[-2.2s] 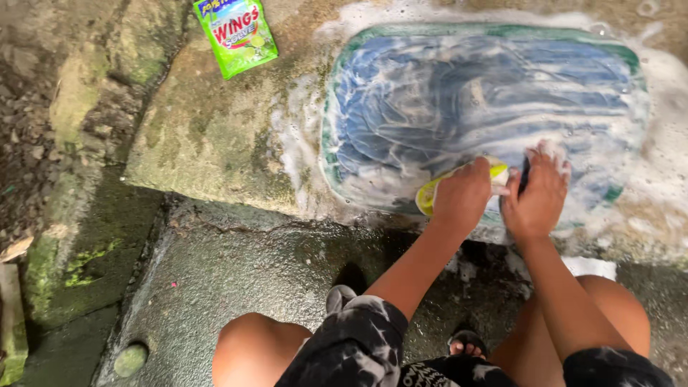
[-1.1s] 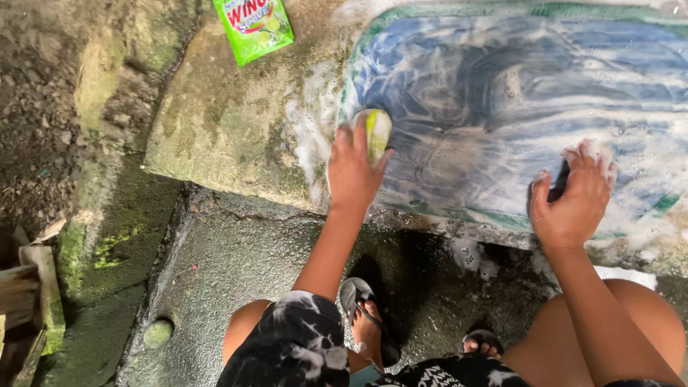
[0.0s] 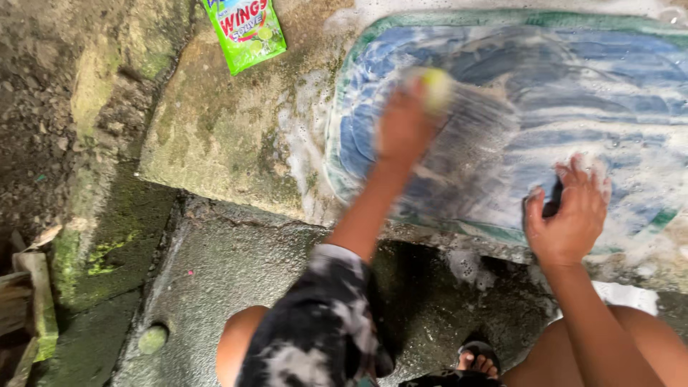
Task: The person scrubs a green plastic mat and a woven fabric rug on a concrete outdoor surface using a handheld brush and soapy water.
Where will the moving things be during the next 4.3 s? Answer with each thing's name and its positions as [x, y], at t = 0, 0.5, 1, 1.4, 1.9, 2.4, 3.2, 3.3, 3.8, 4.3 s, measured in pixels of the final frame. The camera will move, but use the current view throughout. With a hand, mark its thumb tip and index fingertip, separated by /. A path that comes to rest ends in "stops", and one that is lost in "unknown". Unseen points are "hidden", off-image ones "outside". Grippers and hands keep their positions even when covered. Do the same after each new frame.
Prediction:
yellow-green scrub brush: [425, 102] [554, 77] [338, 38] [457, 103] [533, 168] [411, 146] [358, 131] [355, 119] [382, 220] [562, 255]
left hand: [436, 109]/[419, 71] [596, 78]/[592, 36] [359, 28]/[322, 15] [478, 110]/[457, 76] [543, 171]/[530, 143] [403, 131]/[392, 108] [336, 129]/[338, 108] [334, 122]/[334, 105] [346, 144]/[353, 116] [364, 176]/[365, 128]
right hand: [543, 193]/[559, 172] [539, 196]/[558, 173] [546, 195]/[561, 173] [546, 200]/[560, 176] [553, 197]/[559, 186] [550, 201]/[575, 186] [363, 151]/[368, 122] [347, 139]/[365, 126] [328, 228]/[351, 220] [541, 239]/[532, 244]

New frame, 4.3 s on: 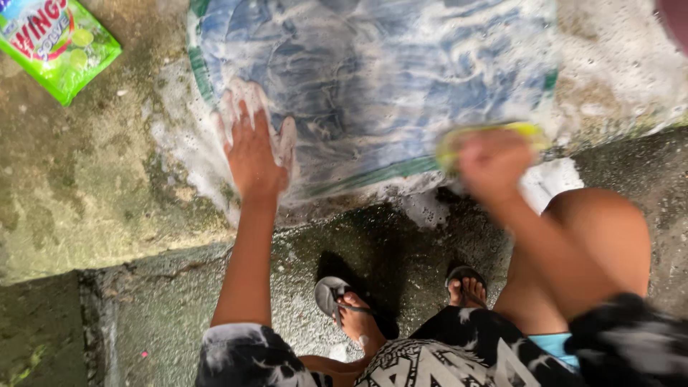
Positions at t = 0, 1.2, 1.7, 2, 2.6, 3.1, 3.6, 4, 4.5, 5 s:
yellow-green scrub brush: [492, 146] [503, 59] [241, 76] outside outside outside outside outside [493, 40] outside
left hand: [282, 159]/[258, 109] [263, 138]/[250, 102] [257, 131]/[235, 105] [258, 126]/[235, 104] [257, 130]/[235, 105] [256, 125]/[233, 100] [248, 120]/[225, 98] outside outside [418, 2]/outside
right hand: [470, 139]/[463, 149] [475, 79]/[498, 39] [236, 106]/[216, 57] outside outside [372, 28]/[370, 1] outside [459, 30]/outside [476, 76]/[473, 43] outside

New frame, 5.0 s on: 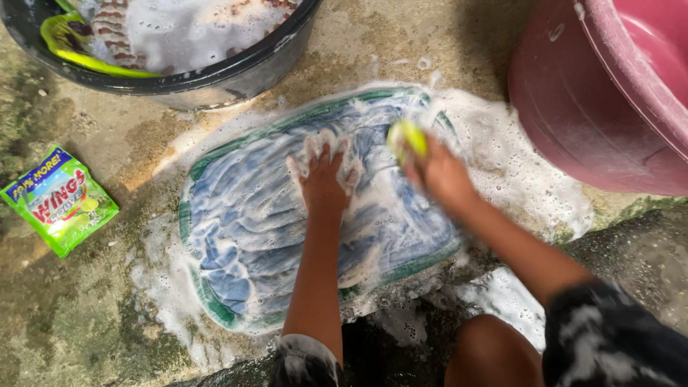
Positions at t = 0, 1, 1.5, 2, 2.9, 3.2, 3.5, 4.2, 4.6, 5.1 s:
yellow-green scrub brush: [411, 147] [457, 187] [441, 212] [656, 323] outside outside outside outside outside [452, 14]
blue mat with green border: [320, 206] [320, 206] [320, 206] [351, 190] hidden hidden hidden [583, 148] stops
left hand: [358, 172]/[343, 143] [251, 226]/[207, 221] [232, 252]/[170, 288] [222, 236]/[234, 247] unknown
right hand: [410, 160]/[404, 136] [452, 196]/[450, 182] [435, 229]/[439, 210] outside/[634, 321] outside outside outside outside outside [454, 42]/[476, 1]

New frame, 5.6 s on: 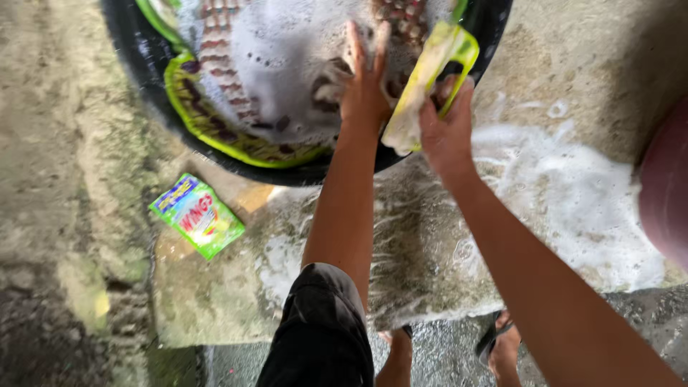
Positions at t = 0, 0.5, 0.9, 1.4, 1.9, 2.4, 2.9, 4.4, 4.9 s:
yellow-green scrub brush: [432, 86] [407, 75] [405, 76] [400, 53] [454, 145] outside outside [412, 274] [395, 246]
red and white woven rug: [301, 43] [287, 18] outside [255, 50] hidden hidden hidden [359, 290] [375, 334]
left hand: [380, 102]/[385, 50] [300, 51]/[294, 42] [277, 70]/[285, 23] [282, 72]/[284, 44] [153, 64]/outside unknown
right hand: [431, 100]/[444, 81] [390, 90]/[436, 84] [394, 92]/[436, 92] [395, 66]/[437, 52] [459, 112]/[456, 114] [675, 313]/[637, 275] outside [408, 217]/[411, 213] [429, 225]/[434, 218]

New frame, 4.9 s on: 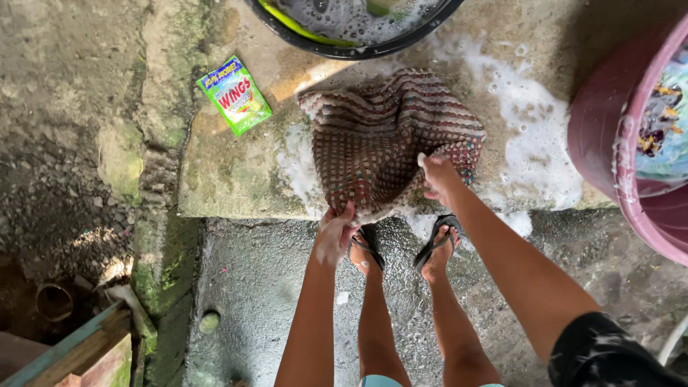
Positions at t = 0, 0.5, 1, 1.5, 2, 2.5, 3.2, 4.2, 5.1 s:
yellow-green scrub brush: [412, 105] [407, 63] [400, 13] hidden hidden hidden hidden hidden hidden
red and white woven rug: [392, 142] [401, 163] [488, 149] [445, 143] [401, 116] [409, 137] [405, 116] [406, 101] [415, 85]
left hand: [352, 204]/[355, 201] [335, 220]/[335, 213] [321, 149]/[324, 145] [327, 179]/[327, 180] [325, 182]/[329, 187] [325, 205]/[316, 205] [316, 89]/[305, 81] [316, 63]/[294, 44] [324, 162]/[315, 163]
right hand: [421, 158]/[424, 159] [468, 191]/[471, 190] [649, 135]/[645, 134] [549, 177]/[541, 168] [470, 180]/[471, 177] [487, 204]/[487, 206] [497, 79]/[524, 73] [481, 100]/[500, 89] [516, 143]/[519, 145]

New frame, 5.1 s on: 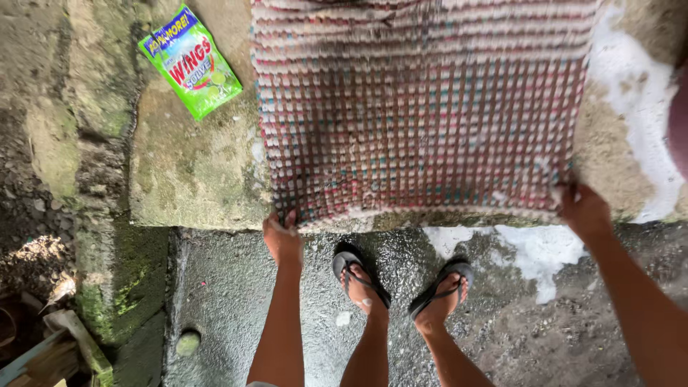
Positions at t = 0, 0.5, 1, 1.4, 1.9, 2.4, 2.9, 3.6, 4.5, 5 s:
yellow-green scrub brush: hidden hidden hidden hidden [324, 74] [306, 166] [479, 182] [399, 186] [288, 155] [310, 128]
red and white woven rug: [421, 102] [408, 97] stops
left hand: [292, 218]/[281, 217] [343, 129]/[317, 104] [348, 109]/[325, 81] [347, 106]/[325, 79] [335, 101]/[317, 75] [275, 190]/[279, 165] [282, 187]/[275, 162] [334, 212]/[320, 191] [371, 219]/[358, 200] [372, 209]/[356, 197]
right hand: [569, 189]/[571, 189] [554, 38]/[560, 23] unknown

